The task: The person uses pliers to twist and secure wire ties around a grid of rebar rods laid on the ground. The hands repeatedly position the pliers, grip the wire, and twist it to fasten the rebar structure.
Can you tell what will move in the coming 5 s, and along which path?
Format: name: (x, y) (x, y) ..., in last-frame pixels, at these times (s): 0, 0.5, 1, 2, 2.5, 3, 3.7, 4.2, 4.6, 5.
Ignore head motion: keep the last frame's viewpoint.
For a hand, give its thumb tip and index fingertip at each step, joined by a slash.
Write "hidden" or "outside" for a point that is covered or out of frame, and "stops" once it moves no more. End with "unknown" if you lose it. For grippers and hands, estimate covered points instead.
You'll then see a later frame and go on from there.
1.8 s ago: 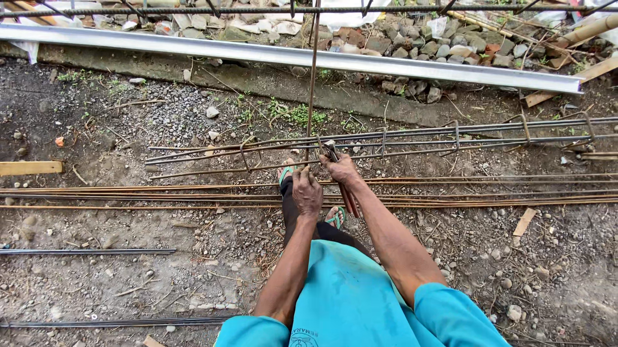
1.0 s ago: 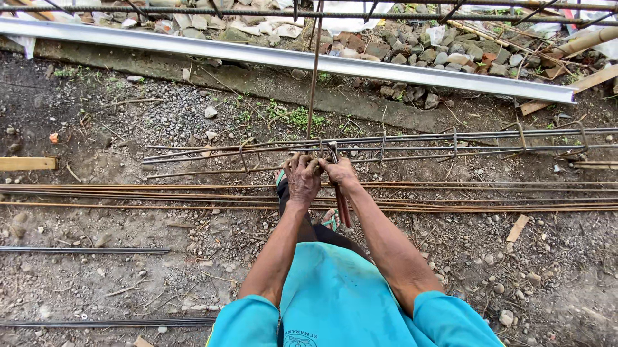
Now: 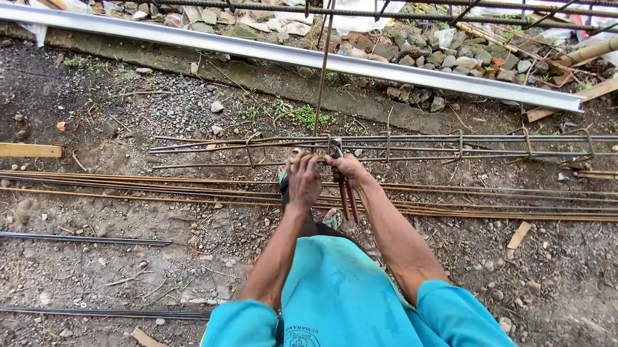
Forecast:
red-handled pliers: (344, 181) (344, 181) (344, 185) (339, 166) (334, 166) (333, 164) (349, 189) (328, 198) (343, 187) (328, 182)
left hand: (312, 174)/(318, 156) (322, 174)/(318, 168) (323, 167)/(323, 170) (324, 152)/(324, 164) (320, 158)/(325, 148) (328, 158)/(327, 166) (330, 160)/(326, 167) (328, 159)/(323, 168) (329, 158)/(326, 165) (329, 159)/(327, 163)
right hand: (325, 156)/(329, 161) (326, 158)/(328, 161) (322, 159)/(328, 161) (320, 163)/(329, 165) (327, 167)/(332, 170) (328, 167)/(332, 173) (337, 167)/(337, 172) (318, 176)/(322, 177) (335, 165)/(336, 170) (324, 182)/(322, 176)

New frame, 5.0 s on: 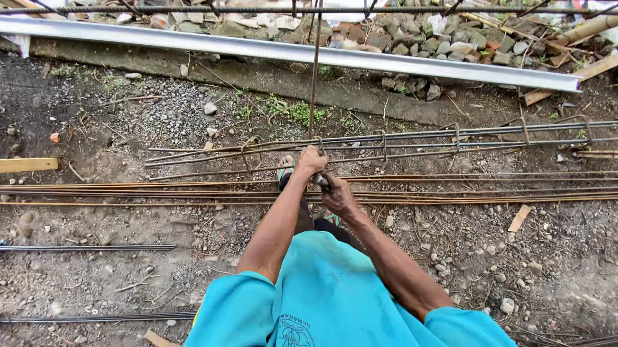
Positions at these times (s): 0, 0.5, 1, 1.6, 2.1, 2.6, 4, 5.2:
red-handled pliers: (324, 184) (354, 207) (338, 214) (337, 208) (336, 201) (339, 202) (347, 197) (354, 229)
left hand: (325, 160)/(323, 163) (310, 167)/(312, 159) (315, 180)/(316, 176) (320, 185)/(317, 181) (336, 167)/(328, 174) (344, 169)/(344, 171) (362, 178)/(358, 182) (345, 212)/(362, 214)
right hand: (321, 185)/(319, 179) (339, 202)/(340, 198) (328, 216)/(323, 199) (331, 204)/(325, 195) (324, 215)/(333, 188) (335, 217)/(335, 223) (339, 222)/(348, 228) (339, 235)/(340, 235)

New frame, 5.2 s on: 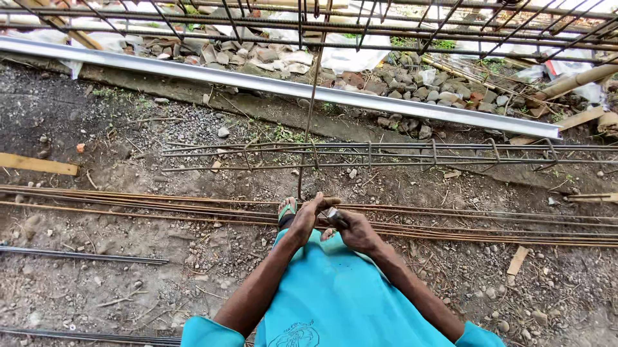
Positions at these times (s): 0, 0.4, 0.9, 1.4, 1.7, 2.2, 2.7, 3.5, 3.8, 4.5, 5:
red-handled pliers: (338, 219) (334, 194) (352, 193) (341, 190) (321, 153) (325, 145) (328, 141) (290, 184) (296, 187) (292, 172) (274, 170)
left hand: (329, 194)/(345, 201) (295, 170)/(296, 169) (249, 153)/(250, 146) (249, 151)/(248, 155) (250, 149)/(251, 151) (254, 148)/(253, 152) (259, 148)/(256, 154) (275, 160)/(286, 166) (265, 157)/(270, 153) (253, 141)/(252, 148) (251, 143)/(254, 146)
right hand: (325, 224)/(326, 224) (320, 195)/(322, 200) (339, 191)/(338, 193) (332, 190)/(330, 193) (320, 157)/(323, 158) (317, 148)/(321, 150) (317, 146)/(322, 148) (293, 190)/(287, 188) (278, 176)/(283, 182) (279, 162)/(280, 167) (267, 155)/(273, 157)

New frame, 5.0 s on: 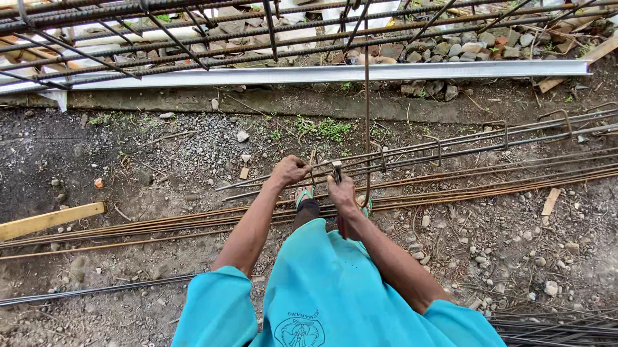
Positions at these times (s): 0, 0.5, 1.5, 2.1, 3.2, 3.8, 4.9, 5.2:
red-handled pliers: (340, 193) (324, 196) (317, 169) (317, 168) (319, 174) (318, 174) (317, 175) (337, 187)
left hand: (309, 168)/(311, 170) (308, 155)/(307, 154) (307, 153)/(308, 155) (303, 161)/(307, 161) (302, 177)/(301, 176) (302, 175)/(300, 173) (308, 170)/(308, 168) (310, 176)/(312, 168)
right hand: (331, 179)/(334, 178) (315, 176)/(316, 178) (307, 167)/(308, 171) (305, 167)/(308, 173) (308, 175)/(310, 182) (308, 173)/(310, 181) (309, 176)/(313, 178) (319, 171)/(321, 171)

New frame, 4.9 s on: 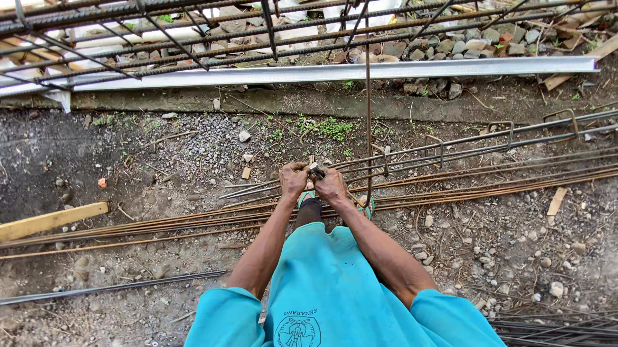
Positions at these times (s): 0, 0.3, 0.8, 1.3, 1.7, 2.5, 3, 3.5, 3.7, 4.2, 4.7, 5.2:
red-handled pliers: (319, 173) (339, 185) (342, 181) (348, 160) (333, 184) (354, 146) (342, 138) (346, 139) (359, 144) (351, 146) (348, 130) (348, 146)
left hand: (310, 168)/(310, 166) (312, 174)/(314, 166) (314, 171)/(313, 164) (315, 168)/(313, 164) (314, 168)/(313, 167) (316, 161)/(313, 159) (315, 160)/(314, 158) (317, 159)/(316, 158) (317, 160)/(321, 152) (341, 156)/(339, 150) (341, 154)/(339, 144) (330, 158)/(335, 142)
right hand: (311, 175)/(315, 176) (321, 169)/(323, 170) (321, 173)/(322, 172) (322, 158)/(325, 158) (307, 165)/(310, 166) (361, 150)/(349, 151) (337, 151)/(336, 144) (340, 147)/(342, 143) (350, 153)/(354, 154) (350, 162)/(343, 141) (347, 144)/(320, 137) (362, 153)/(365, 149)

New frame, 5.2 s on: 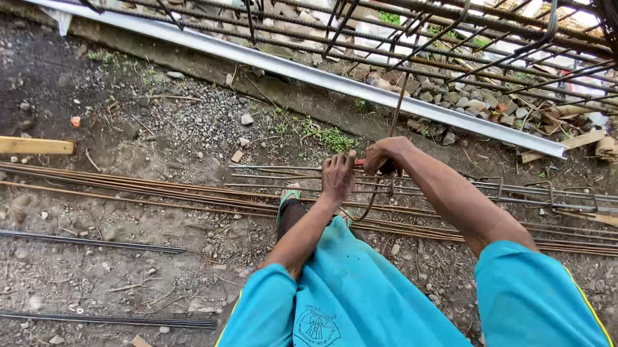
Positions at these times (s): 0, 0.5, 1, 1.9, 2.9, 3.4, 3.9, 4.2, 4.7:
red-handled pliers: (365, 163) (362, 155) (365, 161) (381, 229) (456, 314) (449, 310) (460, 300) (451, 264) (494, 251)
left hand: (344, 169)/(354, 156) (352, 166)/(355, 157) (362, 164)/(361, 160) (370, 227)/(369, 222) (458, 300)/(448, 291) (464, 307)/(463, 299) (486, 296)/(477, 291) (454, 265)/(449, 264) (421, 265)/(417, 264)
right hand: (377, 173)/(378, 171) (383, 158)/(369, 146) (369, 159)/(378, 161) (388, 244)/(389, 234) (452, 306)/(450, 304) (451, 307)/(442, 304) (457, 276)/(435, 280) (445, 259)/(435, 255) (487, 239)/(480, 243)

